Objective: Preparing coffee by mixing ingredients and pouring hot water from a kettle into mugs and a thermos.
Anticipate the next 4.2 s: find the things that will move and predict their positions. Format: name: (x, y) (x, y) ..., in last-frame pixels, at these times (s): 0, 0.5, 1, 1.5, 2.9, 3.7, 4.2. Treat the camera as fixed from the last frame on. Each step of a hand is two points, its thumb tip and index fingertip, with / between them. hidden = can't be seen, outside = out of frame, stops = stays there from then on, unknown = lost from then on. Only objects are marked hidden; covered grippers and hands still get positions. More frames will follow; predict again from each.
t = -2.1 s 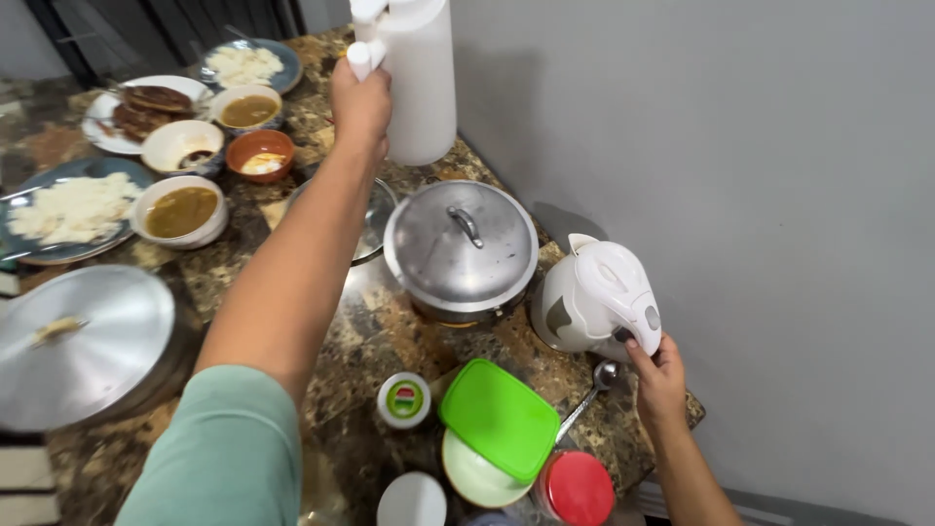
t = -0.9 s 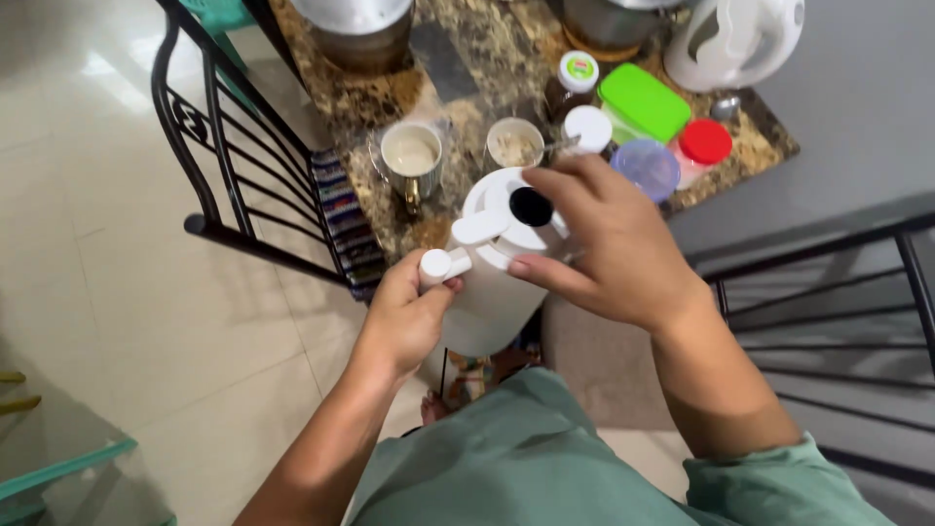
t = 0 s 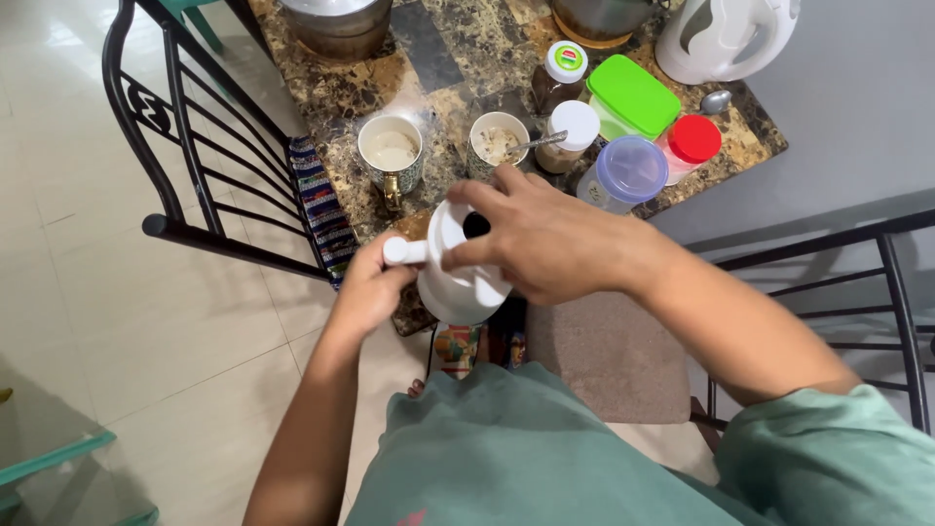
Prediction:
white thermos jug: (459, 275) (455, 270) (444, 273) (447, 270) (447, 268) (438, 234) (436, 238)
white thermos lid with black button: (476, 231) (468, 236) hidden hidden hidden (567, 232) (553, 195)
left hand: (416, 270)/(416, 259) (410, 267)/(413, 252) (409, 268)/(412, 256) (407, 270)/(410, 256) (414, 268)/(417, 250) (379, 257)/(377, 245) (385, 311)/(360, 298)
right hand: (500, 275)/(443, 255) (483, 268)/(471, 205) (439, 254)/(470, 219) (429, 262)/(501, 204) (441, 268)/(467, 197) (556, 250)/(576, 203) (534, 225)/(560, 176)

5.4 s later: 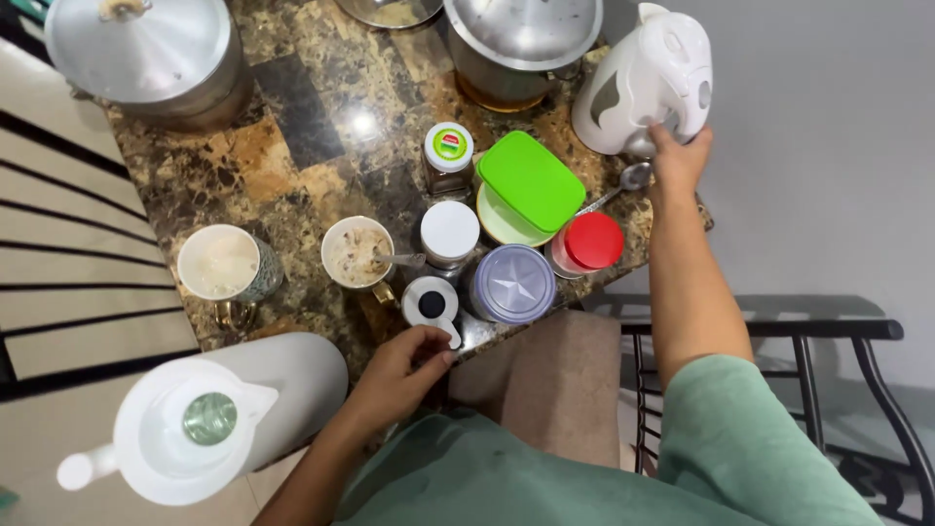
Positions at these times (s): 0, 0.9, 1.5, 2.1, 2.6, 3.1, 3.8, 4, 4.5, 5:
white electric kettle: (643, 85) (733, 147) (425, 377) outside outside outside outside outside outside outside
left hand: (449, 356)/(448, 344) (454, 410)/(459, 382) (270, 518)/(273, 505) (100, 469)/(104, 422) (121, 480)/(109, 432) (113, 479)/(107, 433) (96, 486)/(87, 432) (96, 486)/(87, 432) (74, 499)/(68, 443) (57, 505)/(55, 445)
right hand: (653, 123)/(689, 112) (819, 185)/(852, 154) (575, 330)/(581, 298) (348, 441)/(292, 378) (274, 471)/(172, 397) (250, 440)/(167, 389) (151, 479)/(80, 426) (120, 488)/(51, 433) (65, 507)/(5, 462) (42, 519)/outside

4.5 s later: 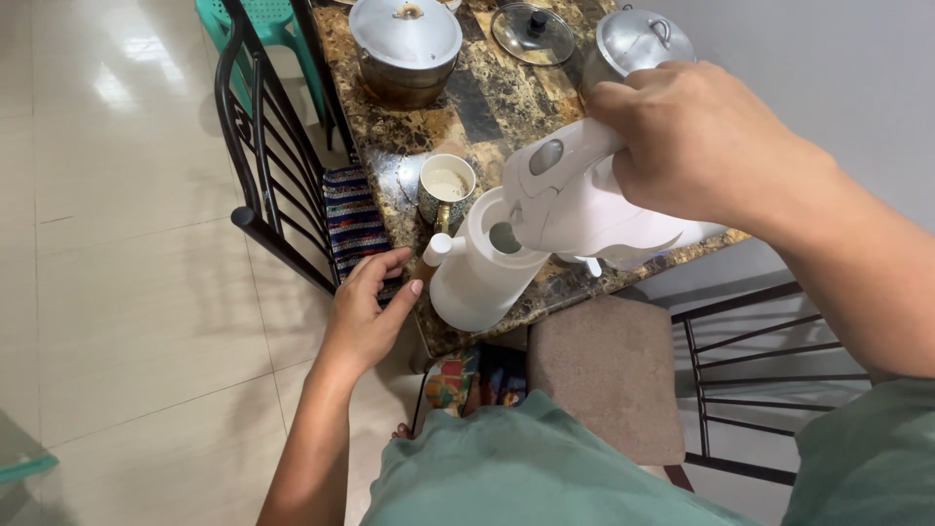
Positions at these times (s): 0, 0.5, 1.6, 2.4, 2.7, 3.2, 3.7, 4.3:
white electric kettle: (596, 197) (588, 199) (582, 205) (581, 206) (581, 205) (584, 204) (650, 210) (906, 222)
left hand: (417, 284)/(407, 250) (411, 282)/(403, 247) (411, 285)/(402, 249) (413, 286)/(404, 252) (413, 284)/(405, 251) (419, 284)/(411, 253) (485, 343)/(484, 319) (614, 340)/(619, 304)
right hand: (630, 149)/(612, 120) (610, 159)/(595, 129) (581, 172)/(560, 144) (584, 168)/(557, 143) (588, 171)/(563, 145) (595, 162)/(570, 141) (734, 195)/(732, 169) outside

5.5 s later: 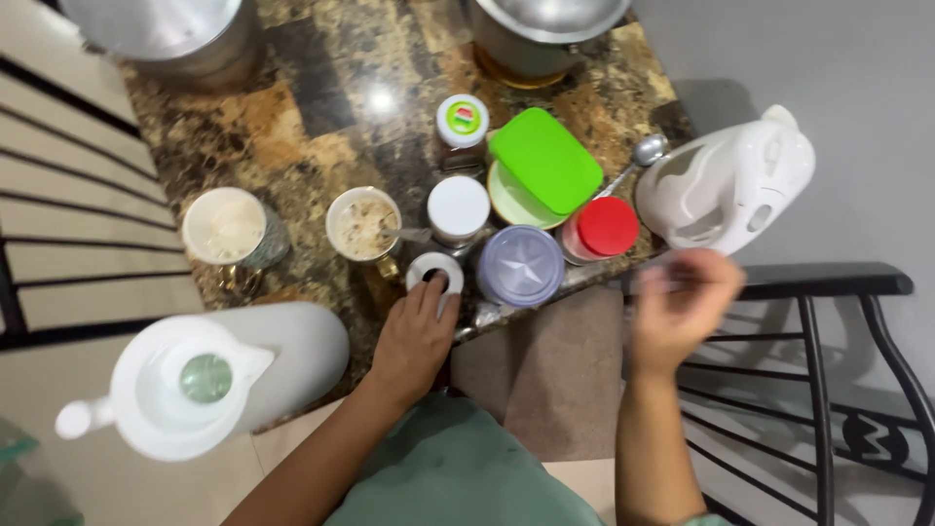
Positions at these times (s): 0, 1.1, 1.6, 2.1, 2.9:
white thermos lid with black button: (434, 276) (242, 401) (98, 412) (131, 387) (136, 388)
left hand: (441, 327)/(452, 292) (171, 422)/(101, 367) (140, 373)/(181, 339) (121, 393)/(178, 345) (123, 393)/(181, 347)
right hand: (650, 269)/(687, 257) (283, 418)/(251, 311) (166, 468)/(66, 384) (125, 435)/(128, 325) (118, 425)/(139, 320)

